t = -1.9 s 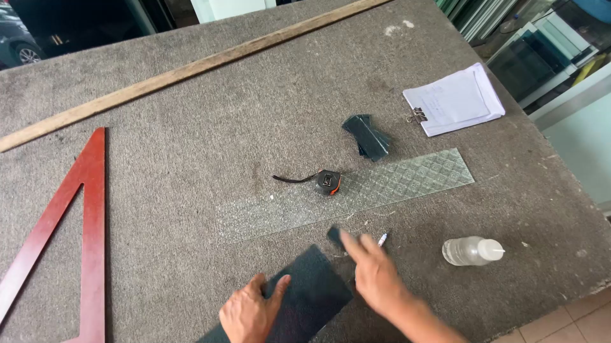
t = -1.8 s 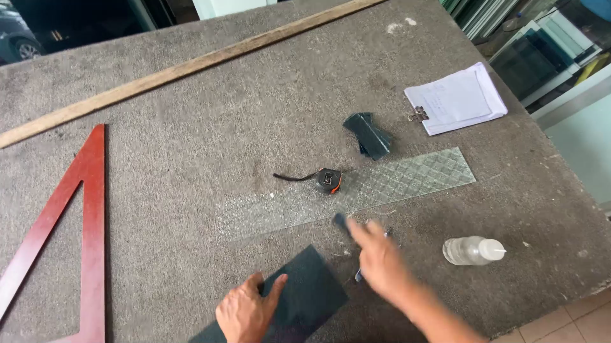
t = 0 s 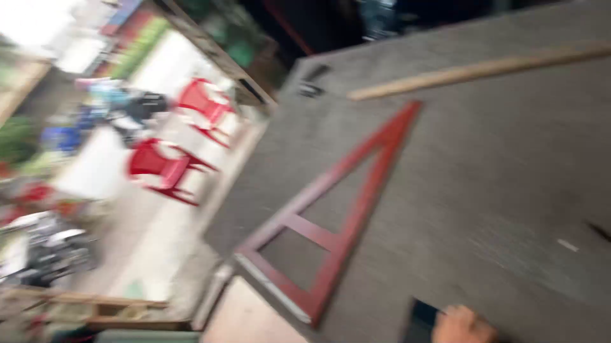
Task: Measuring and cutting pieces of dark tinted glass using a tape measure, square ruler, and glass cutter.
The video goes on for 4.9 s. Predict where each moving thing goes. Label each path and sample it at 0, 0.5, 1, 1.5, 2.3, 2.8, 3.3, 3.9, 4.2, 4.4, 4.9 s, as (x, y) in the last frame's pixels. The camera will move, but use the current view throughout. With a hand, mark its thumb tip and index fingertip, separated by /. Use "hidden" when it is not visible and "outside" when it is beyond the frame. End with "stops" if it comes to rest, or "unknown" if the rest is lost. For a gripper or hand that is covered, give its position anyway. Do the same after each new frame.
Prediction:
dark tinted glass sheet: (434, 326) (420, 330) (437, 336) stops
orange and black tape measure: outside outside outside outside outside (380, 318) (382, 299) (384, 297) (383, 297) (382, 296) (376, 316)
left hand: (391, 279)/(380, 260) (381, 309)/(345, 294) (503, 293)/(480, 255) (595, 247)/(595, 212) outside (390, 319)/(375, 306) (389, 301)/(377, 288) (391, 303)/(376, 287) (392, 303)/(376, 287) (392, 303)/(375, 287) (387, 318)/(371, 306)
right hand: (575, 161)/(592, 127) outside outside outside outside outside outside outside outside outside outside

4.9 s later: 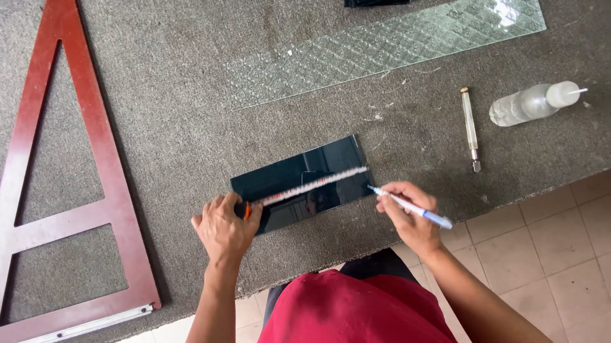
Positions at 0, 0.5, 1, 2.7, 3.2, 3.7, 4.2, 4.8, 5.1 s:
orange and black tape measure: (243, 211) (252, 229) (253, 231) (414, 141) (415, 157) stops
white and blue marker pen: (411, 207) (391, 217) (389, 214) (424, 142) (418, 114) stops
pen-style glass cutter: (471, 129) (471, 129) (471, 129) (471, 129) (469, 124) (453, 219) (376, 231) (367, 207) (366, 207)
large red triangular square ruler: (62, 210) (62, 210) (62, 210) (62, 210) (88, 202) (120, 194) (245, 140) (245, 132) (241, 136)
left hand: (259, 205)/(242, 207) (267, 226)/(250, 224) (267, 226)/(249, 225) (199, 274)/(196, 234) unknown
right hand: (382, 196)/(378, 191) (369, 209)/(366, 204) (366, 205)/(364, 200) (399, 153)/(417, 124) (463, 150)/(477, 123) (432, 229)/(433, 225) (354, 239)/(353, 239) (345, 219)/(343, 223) (344, 219)/(341, 222)

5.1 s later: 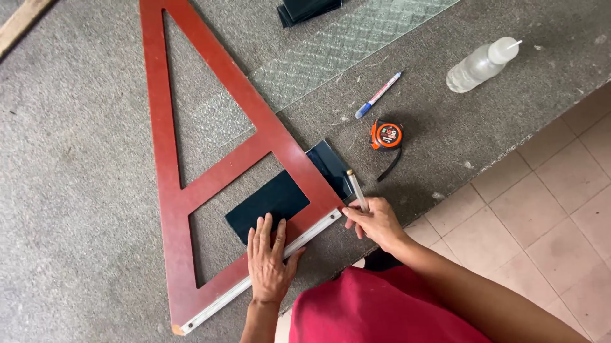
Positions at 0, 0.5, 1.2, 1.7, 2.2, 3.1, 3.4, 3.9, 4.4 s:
dark tinted glass sheet: (289, 198) (289, 198) (289, 198) (289, 198) (289, 198) (289, 198) (289, 198) (308, 226) (346, 235)
pen-style glass cutter: (360, 195) (387, 187) (364, 168) (342, 167) (337, 171) (432, 80) (426, 94) stops
large red triangular square ruler: (223, 170) (211, 175) (201, 190) (197, 188) (194, 189) (190, 190) (119, 273) (91, 290) (91, 290)
left hand: (302, 248)/(283, 219) (301, 246)/(275, 215) (310, 254)/(278, 209) (310, 253)/(278, 209) (310, 254)/(278, 208) (270, 275)/(242, 258) (162, 317)/(166, 313) (284, 244)/(257, 227) (365, 218)/(358, 182)
right hand: (346, 212)/(344, 216) (365, 190)/(357, 198) (342, 167)/(337, 166) (320, 169)/(320, 166) (313, 170)/(320, 172) (425, 93)/(429, 77) (354, 152)/(353, 139) (365, 198)/(375, 218) (408, 269)/(394, 260)

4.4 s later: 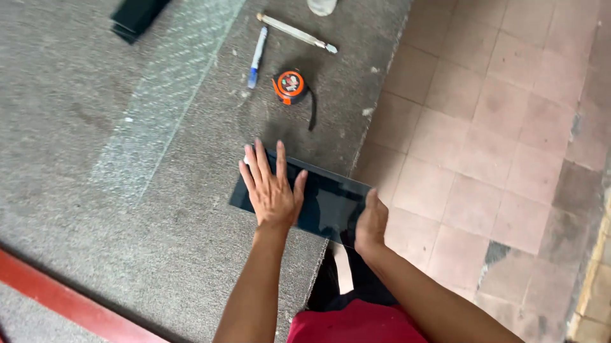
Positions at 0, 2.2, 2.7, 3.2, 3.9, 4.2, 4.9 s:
dark tinted glass sheet: (304, 198) (247, 241) stops
pen-style glass cutter: (297, 33) (297, 33) (297, 33) (297, 33) (279, 48) (291, 30) (286, 153)
large red triangular square ruler: (67, 310) outside (160, 272) (135, 286) (125, 281) (126, 283) (111, 298)
left hand: (306, 170)/(279, 142) outside (292, 305)/(249, 296) (276, 294)/(241, 279) (285, 277)/(228, 272) (287, 273)/(232, 270) (285, 271)/(228, 268)
right hand: (372, 190)/(360, 193) (306, 202)/(300, 191) (325, 234)/(327, 235) (311, 238)/(316, 241) (291, 64)/(295, 49) (302, 51)/(311, 45) (257, 168)/(260, 170)

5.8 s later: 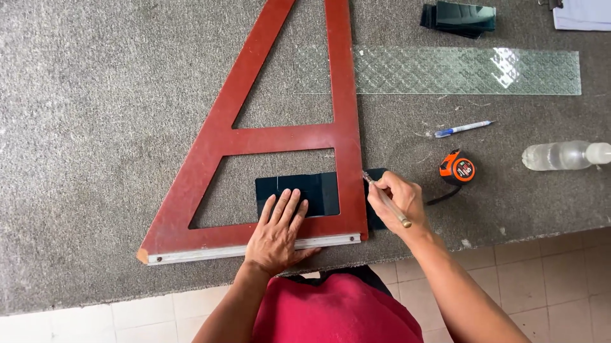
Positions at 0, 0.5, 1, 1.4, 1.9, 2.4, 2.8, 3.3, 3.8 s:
dark tinted glass sheet: (323, 202) (323, 202) (323, 202) (337, 204) (334, 242) (376, 233) (371, 229) (384, 230) (359, 207)
pen-style glass cutter: (387, 200) (407, 275) (510, 182) (522, 181) stops
large red triangular square ruler: (283, 137) (292, 139) (242, 141) (109, 158) stops
left hand: (318, 253)/(305, 201) (319, 250)/(306, 204) (243, 264)/(236, 225) (182, 250)/(165, 228) (294, 226)/(271, 216) (407, 228)/(422, 192) (407, 220)/(420, 182) (421, 226)/(433, 198) (385, 186)/(349, 190)
right hand: (371, 185)/(379, 191) (393, 260)/(394, 261) (505, 188)/(525, 177) (396, 202)/(405, 197) (406, 253)/(394, 276) (408, 292)/(381, 278) (406, 285)/(380, 276) (430, 284)/(391, 281) (510, 215)/(528, 220)

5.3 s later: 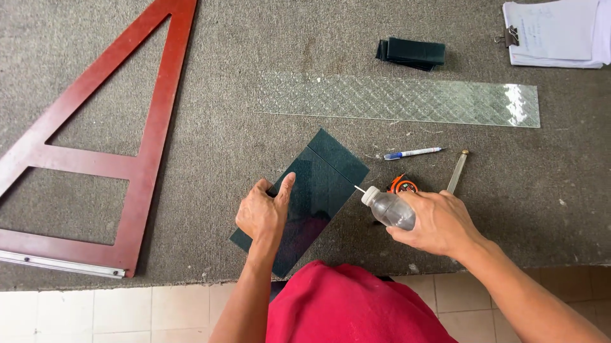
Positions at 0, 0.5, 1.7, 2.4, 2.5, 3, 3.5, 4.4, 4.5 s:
dark tinted glass sheet: (301, 200) (305, 212) (324, 209) (326, 217) (333, 216) (300, 206) (294, 200) (302, 194) (305, 196)
small dark glass strip: hidden hidden hidden hidden hidden (451, 56) (423, 49) (427, 58) (427, 58)
white and blue marker pen: (412, 153) (412, 153) (412, 153) (412, 153) (412, 153) (412, 153) (412, 153) (416, 186) (418, 195)
clear plastic squeeze bottle: (390, 209) (362, 196) (553, 199) stops
left hand: (293, 176)/(276, 200) (309, 190)/(285, 205) (325, 184)/(290, 202) (339, 187)/(303, 198) (339, 185)/(304, 196) (316, 184)/(287, 189) (320, 182)/(293, 180) (283, 193)/(246, 168) (307, 199)/(275, 172)
right hand: (390, 233)/(401, 201) (358, 215)/(381, 205) (417, 188)/(430, 173) (377, 177)/(358, 192) (374, 180)/(354, 193) (425, 77)/(447, 56) (413, 78)/(419, 64) (389, 202)/(406, 181) (381, 210)/(404, 191)

